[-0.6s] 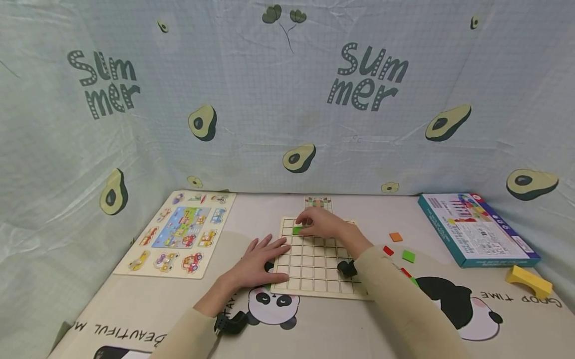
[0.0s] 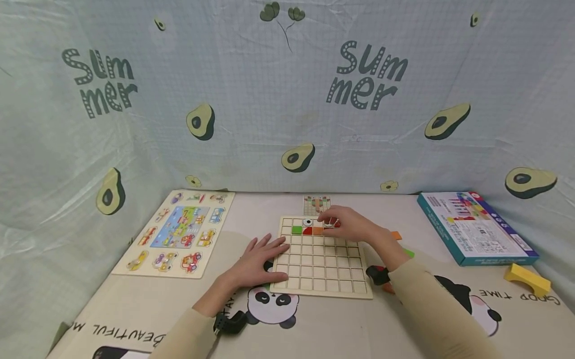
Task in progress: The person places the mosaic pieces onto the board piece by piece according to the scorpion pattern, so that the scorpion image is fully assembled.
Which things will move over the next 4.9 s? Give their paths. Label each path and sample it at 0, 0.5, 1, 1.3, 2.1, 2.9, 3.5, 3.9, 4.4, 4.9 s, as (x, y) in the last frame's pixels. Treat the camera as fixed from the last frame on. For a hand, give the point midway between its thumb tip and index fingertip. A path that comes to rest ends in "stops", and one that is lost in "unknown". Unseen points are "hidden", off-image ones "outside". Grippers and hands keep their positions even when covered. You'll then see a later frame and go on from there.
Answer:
red quarter-circle mosaic tile: (387, 251) (387, 251) (387, 251) (387, 251) (387, 249) (377, 244) (352, 234) (333, 228) (309, 225) (295, 226)
right hand: (316, 228) (344, 230) (366, 236) (374, 243) (381, 254) (373, 247) (349, 236) (331, 229) (307, 228) (293, 228)

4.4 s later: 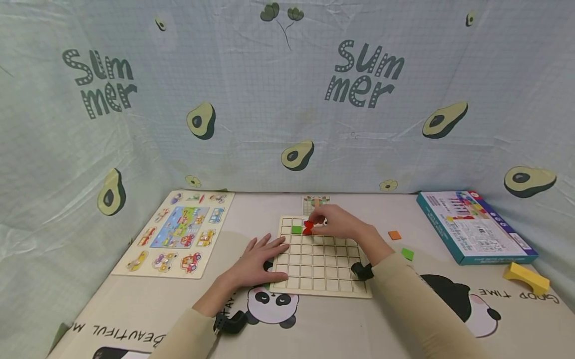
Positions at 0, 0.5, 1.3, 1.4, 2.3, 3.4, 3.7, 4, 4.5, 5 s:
red quarter-circle mosaic tile: (308, 224) (294, 225) (286, 229) stops
right hand: (306, 228) (292, 227) (284, 230) (284, 230) (286, 230) (316, 229) (328, 231) (341, 233) (358, 237) (375, 230)

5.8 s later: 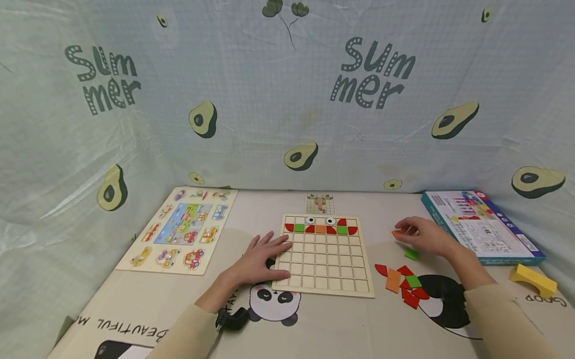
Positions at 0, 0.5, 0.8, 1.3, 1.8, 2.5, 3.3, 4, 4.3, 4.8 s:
red quarter-circle mosaic tile: (381, 269) (381, 269) (381, 269) (381, 269) (381, 267) (385, 260) (386, 260) (388, 261) (384, 255) (369, 239)
right hand: (391, 234) (392, 244) (386, 254) (375, 263) (371, 267) (376, 260) (381, 263) (380, 263) (378, 259) (362, 242)

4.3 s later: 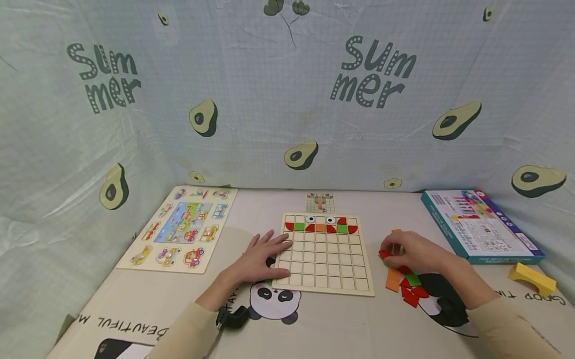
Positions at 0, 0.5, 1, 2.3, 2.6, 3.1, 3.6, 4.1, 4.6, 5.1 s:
red quarter-circle mosaic tile: (384, 254) (369, 238) (347, 226) (311, 214) (308, 215) (301, 214) (300, 216) stops
right hand: (378, 258) (362, 241) (342, 231) (305, 219) (302, 220) (296, 218) (293, 218) (294, 219) (305, 215) (336, 220)

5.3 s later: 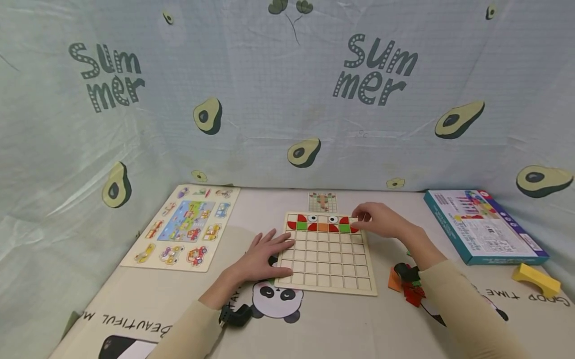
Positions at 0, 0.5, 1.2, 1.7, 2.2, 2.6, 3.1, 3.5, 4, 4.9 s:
green square mosaic tile: (413, 252) (413, 252) (413, 252) (414, 251) (413, 252) (403, 242) (367, 230) (340, 227) (319, 228) (311, 235)
right hand: (349, 223) (378, 235) (402, 249) (407, 254) (407, 255) (398, 245) (363, 233) (336, 229) (315, 232) (306, 236)

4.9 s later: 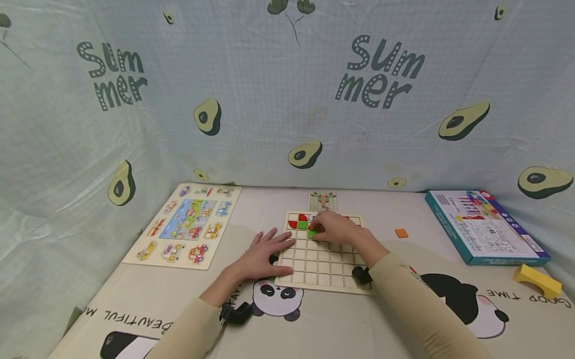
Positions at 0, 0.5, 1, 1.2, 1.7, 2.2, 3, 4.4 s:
right hand: (307, 236) (309, 232) (326, 231) (336, 232) (360, 235) (377, 244) (394, 266) (407, 278)

